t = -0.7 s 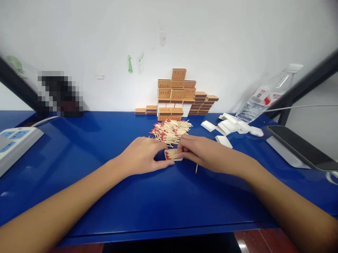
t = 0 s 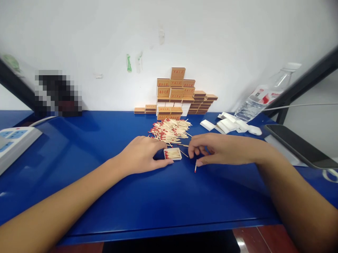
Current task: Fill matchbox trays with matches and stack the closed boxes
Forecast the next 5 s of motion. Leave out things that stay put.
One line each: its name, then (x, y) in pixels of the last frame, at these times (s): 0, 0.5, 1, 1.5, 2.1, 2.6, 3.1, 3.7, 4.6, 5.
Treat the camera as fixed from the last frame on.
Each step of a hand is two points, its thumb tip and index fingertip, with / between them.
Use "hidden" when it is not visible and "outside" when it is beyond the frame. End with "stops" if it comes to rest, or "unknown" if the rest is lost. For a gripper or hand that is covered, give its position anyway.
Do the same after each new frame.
right hand: (194, 163)/(192, 160) (184, 149)/(190, 151) (184, 152)/(188, 155) (176, 154)/(180, 157) (179, 154)/(177, 154) (175, 157)/(180, 159) (187, 140)/(190, 141) (191, 145)/(195, 147) (183, 146)/(186, 144) (185, 146)/(187, 147)

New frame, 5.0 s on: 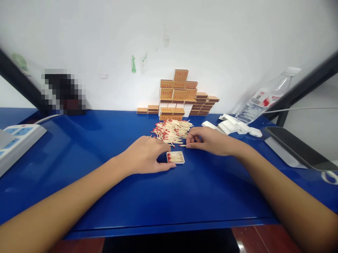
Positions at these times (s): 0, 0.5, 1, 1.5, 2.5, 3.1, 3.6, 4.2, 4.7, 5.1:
white matchbox tray: (175, 157) (175, 157) (175, 158) (177, 160) (174, 147) (169, 143) (158, 131) (160, 133) (165, 139) (164, 138)
left hand: (174, 164)/(166, 158) (174, 163)/(165, 157) (174, 165)/(165, 159) (175, 167)/(164, 162) (173, 154)/(163, 151) (168, 150)/(160, 143) (157, 136)/(150, 129) (160, 139)/(151, 134) (165, 146)/(159, 137) (165, 144)/(159, 136)
right hand: (187, 146)/(189, 147) (179, 153)/(182, 156) (175, 145)/(178, 148) (177, 141)/(178, 142) (171, 142)/(176, 143) (178, 134)/(179, 136) (171, 146)/(173, 147) (182, 143)/(184, 146) (180, 135)/(183, 137) (179, 148)/(181, 147)

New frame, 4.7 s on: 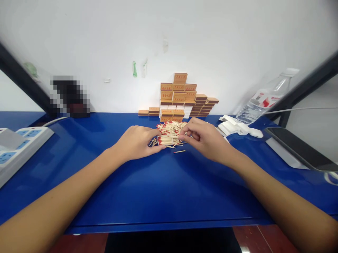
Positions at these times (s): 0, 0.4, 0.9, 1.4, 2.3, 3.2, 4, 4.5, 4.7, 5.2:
white matchbox tray: (165, 141) (164, 139) (170, 146) (169, 144) (162, 134) (164, 138) (170, 146) stops
left hand: (165, 147)/(159, 139) (165, 145)/(159, 137) (169, 151)/(161, 145) (169, 152)/(158, 146) (163, 141)/(157, 133) (165, 146)/(159, 138) (169, 152)/(160, 147) (170, 153)/(162, 148) (170, 153)/(161, 148) (170, 151)/(165, 143)
right hand: (180, 137)/(182, 138) (179, 149)/(181, 148) (176, 146)/(179, 148) (178, 147)/(180, 149) (184, 139)/(181, 139) (186, 139)/(186, 141) (180, 145)/(180, 147) (179, 152)/(178, 153) (176, 151)/(176, 154) (176, 137)/(179, 138)

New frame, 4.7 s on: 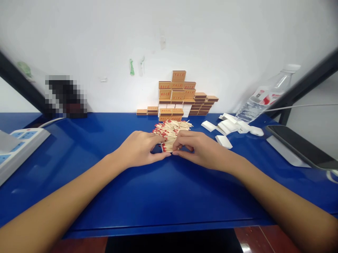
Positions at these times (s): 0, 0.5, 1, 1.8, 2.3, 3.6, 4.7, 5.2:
white matchbox tray: (170, 147) (170, 145) (169, 141) (165, 137) (165, 140) (171, 149) (171, 145) (175, 149)
left hand: (169, 153)/(160, 147) (169, 151)/(164, 143) (167, 147)/(164, 136) (163, 143)/(158, 135) (165, 145)/(160, 137) (171, 155)/(165, 146) (172, 152)/(165, 143) (174, 156)/(168, 143)
right hand: (176, 151)/(175, 153) (175, 137)/(178, 138) (174, 137)/(176, 138) (185, 143)/(187, 146) (184, 143)/(188, 147) (180, 144)/(178, 145) (186, 139)/(190, 141) (178, 146)/(178, 149)

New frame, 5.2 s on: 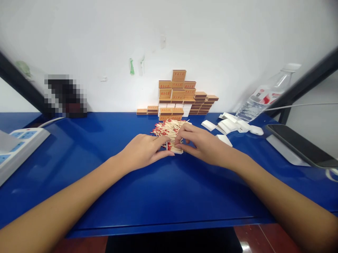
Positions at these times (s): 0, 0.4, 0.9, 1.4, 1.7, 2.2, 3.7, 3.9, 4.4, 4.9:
white matchbox tray: (175, 148) (175, 147) (176, 145) (172, 137) (171, 136) (174, 157) (184, 134) (186, 132) (185, 132) (180, 131)
brown matchbox sleeve: (212, 97) (212, 97) (212, 97) (212, 97) (212, 97) (216, 94) (166, 131) (166, 132) (167, 133) (171, 131)
left hand: (175, 155)/(169, 142) (174, 154)/(168, 142) (174, 152)/(170, 140) (170, 145)/(169, 132) (168, 143)/(166, 131) (176, 165)/(170, 155) (161, 139)/(164, 125) (162, 142)/(165, 127) (162, 141)/(165, 126) (165, 139)/(168, 127)
right hand: (178, 146)/(178, 148) (179, 143)/(180, 145) (176, 141)/(178, 142) (173, 146)/(171, 139) (201, 102)/(203, 106) (221, 92)/(224, 94) (189, 141)/(185, 131) (190, 140)/(187, 130) (189, 139)/(186, 129) (179, 138)/(177, 124)

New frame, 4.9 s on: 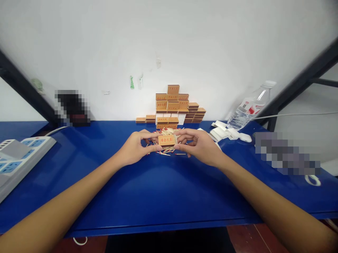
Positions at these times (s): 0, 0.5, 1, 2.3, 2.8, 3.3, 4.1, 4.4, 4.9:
brown matchbox sleeve: (166, 140) (154, 126) (140, 117) stops
white matchbox tray: (215, 148) (215, 148) (215, 148) (199, 147) (175, 164) (173, 163) stops
red-tipped match: (181, 155) (181, 155) (181, 155) (181, 155) (180, 154) (172, 163) hidden hidden hidden
left hand: (162, 147)/(164, 136) (151, 133)/(150, 122) (138, 120)/(137, 121) (162, 153)/(159, 149) (170, 172)/(168, 163) (168, 170)/(166, 162) stops
right hand: (174, 146)/(173, 134) (173, 145)/(171, 124) (180, 139)/(177, 140) (196, 153)/(203, 152) (185, 154)/(188, 155) (178, 148)/(176, 148) (173, 157)/(174, 158) (170, 161)/(170, 161) (173, 155)/(174, 157)

